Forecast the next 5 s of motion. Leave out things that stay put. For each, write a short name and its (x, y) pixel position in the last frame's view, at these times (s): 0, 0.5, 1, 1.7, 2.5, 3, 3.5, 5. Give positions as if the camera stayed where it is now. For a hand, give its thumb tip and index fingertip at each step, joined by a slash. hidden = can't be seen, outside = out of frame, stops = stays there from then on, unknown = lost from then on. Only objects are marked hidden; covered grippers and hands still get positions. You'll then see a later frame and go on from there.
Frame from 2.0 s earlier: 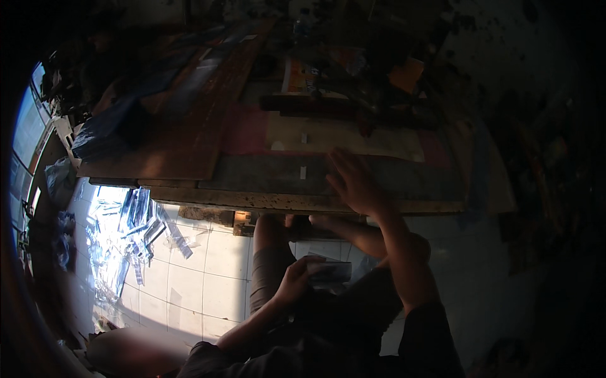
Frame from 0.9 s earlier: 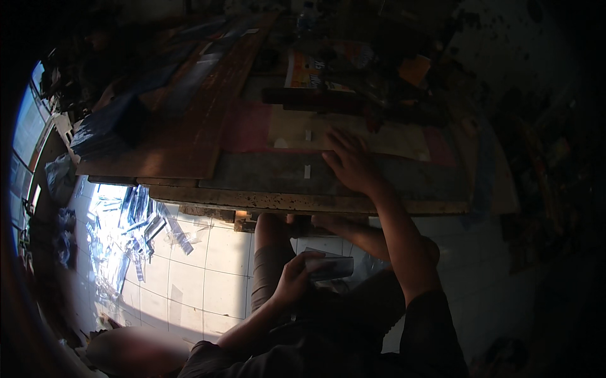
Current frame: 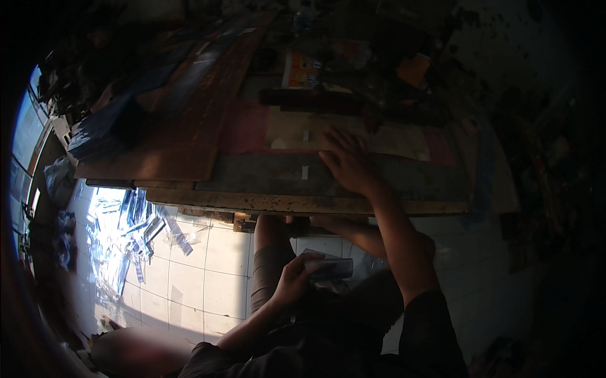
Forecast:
stack of clear plastic sleeves: (329, 267) (328, 272) (326, 274) (326, 274) (326, 274) (319, 274) (320, 271) (321, 269)
right hand: (323, 156)/(326, 135) (323, 156)/(327, 135) (333, 167)/(331, 145) (332, 168)/(331, 144) (331, 168)/(330, 144) (337, 183)/(335, 157) (380, 225)/(394, 206) (375, 218)/(395, 208)

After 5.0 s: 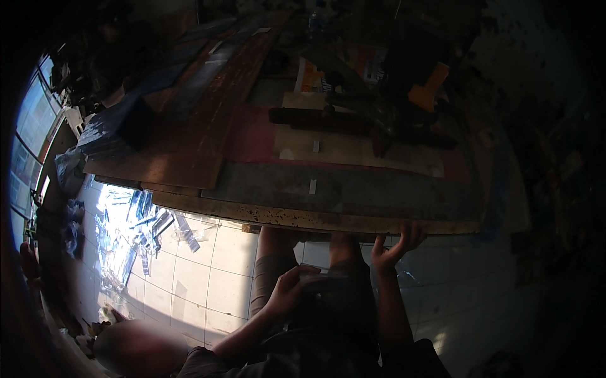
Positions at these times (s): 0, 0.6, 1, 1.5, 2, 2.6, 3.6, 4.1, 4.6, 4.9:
left hand: (311, 279)/(317, 273) (311, 279)/(317, 273) (311, 280)/(317, 273) (311, 279)/(317, 273) (312, 279)/(318, 272) (313, 281)/(319, 274) (315, 272)/(319, 256) (317, 277)/(321, 261) stops
right hand: (382, 234)/(404, 225) (384, 234)/(404, 225) (383, 234)/(403, 225) (382, 234)/(403, 225) (381, 235)/(404, 225) (382, 234)/(406, 224) (351, 154)/(355, 134) (346, 131)/(348, 117) (346, 135)/(348, 123) (346, 146)/(348, 133)

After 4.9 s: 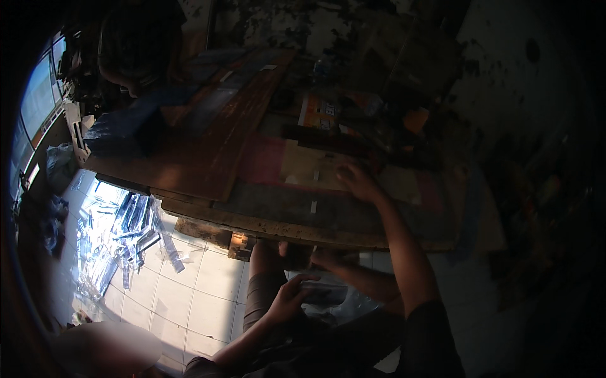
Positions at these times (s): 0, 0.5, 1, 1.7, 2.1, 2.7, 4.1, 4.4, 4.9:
stack of clear plastic sleeves: (324, 294) (320, 293) (320, 293) (321, 291) (321, 291) (320, 291) (314, 267) stops
left hand: (310, 291)/(316, 279) (308, 291)/(312, 280) (309, 291)/(311, 280) (309, 289)/(313, 280) (310, 289)/(313, 280) (308, 290)/(311, 281) (305, 266)/(280, 233) (299, 265)/(277, 234) (300, 264)/(278, 236)
right hand: (338, 177)/(339, 166) (341, 201)/(343, 185) (338, 195)/(342, 179) (338, 194)/(341, 177) (343, 198)/(343, 185) (339, 204)/(342, 186) (355, 254)/(369, 244) stops

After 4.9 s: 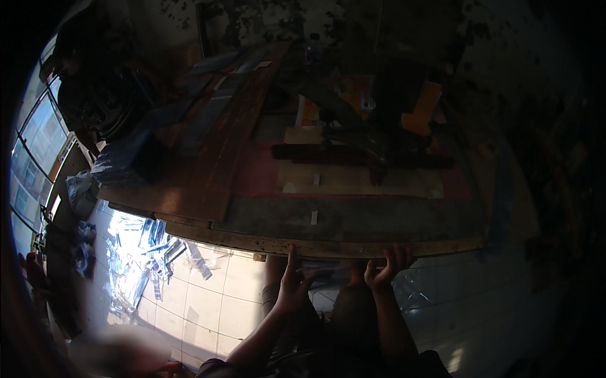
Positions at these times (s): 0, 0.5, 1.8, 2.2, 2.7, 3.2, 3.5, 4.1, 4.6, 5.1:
stack of clear plastic sleeves: (327, 277) (326, 277) (336, 310) (343, 312) (352, 307) (347, 307) (347, 309) (355, 303) (355, 305) (347, 288)
clear plastic sleeve: hidden hidden (350, 191) (363, 207) (403, 218) (406, 208) (422, 195) (460, 135) (453, 132) hidden
left hand: (312, 275)/(288, 247) (312, 276)/(289, 247) (324, 303)/(306, 264) (330, 309)/(323, 278) (343, 302)/(343, 278) (338, 302)/(337, 278) (338, 303)/(336, 277) (344, 298)/(341, 269) (344, 299)/(340, 268) (332, 285)/(331, 262)
right hand: (370, 261)/(387, 250) (370, 262)/(389, 250) (355, 198)/(350, 186) (372, 222)/(376, 192) (413, 227)/(422, 200) (423, 226)/(426, 196) (444, 223)/(447, 196) (486, 162)/(497, 134) (498, 142)/(498, 116) (349, 357)/(344, 351)

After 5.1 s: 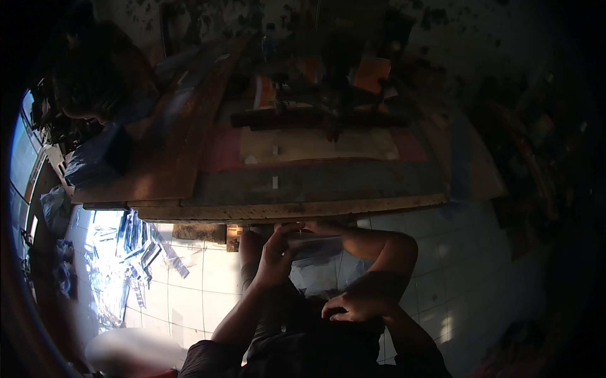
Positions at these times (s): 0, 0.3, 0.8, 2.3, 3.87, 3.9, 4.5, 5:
stack of clear plastic sleeves: (315, 249) (326, 266) (324, 289) (331, 304) (306, 270) stops
left hand: (300, 247)/(296, 225) (307, 264)/(310, 241) (305, 289)/(318, 255) (310, 301)/(316, 268) (290, 269)/(282, 239) stops
right hand: (332, 322)/(326, 317) (360, 249)/(341, 260) (316, 279)/(298, 290) (307, 149)/(297, 142) (290, 163)/(292, 146) (290, 163)/(292, 146) (297, 171)/(299, 154) (295, 172)/(298, 153)

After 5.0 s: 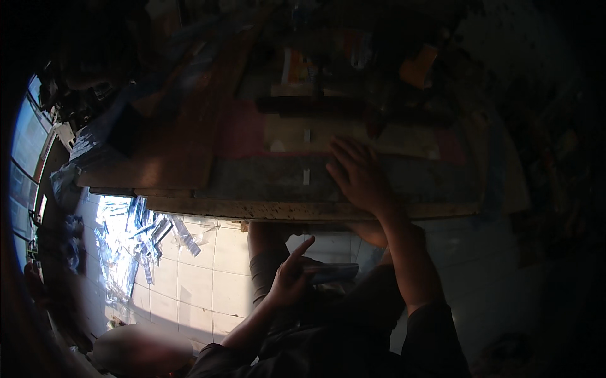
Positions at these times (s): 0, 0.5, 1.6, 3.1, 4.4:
stack of clear plastic sleeves: (331, 273) (334, 273) (321, 250) (323, 249) (328, 252)
left hand: (314, 270)/(308, 239) (316, 268)/(310, 238) (298, 248)/(288, 212) (310, 249)/(291, 216) (307, 249)/(295, 210)
right hand: (331, 168)/(335, 146) (330, 171)/(335, 147) (390, 226)/(402, 208) (392, 226)/(404, 207) (340, 124)/(337, 116)

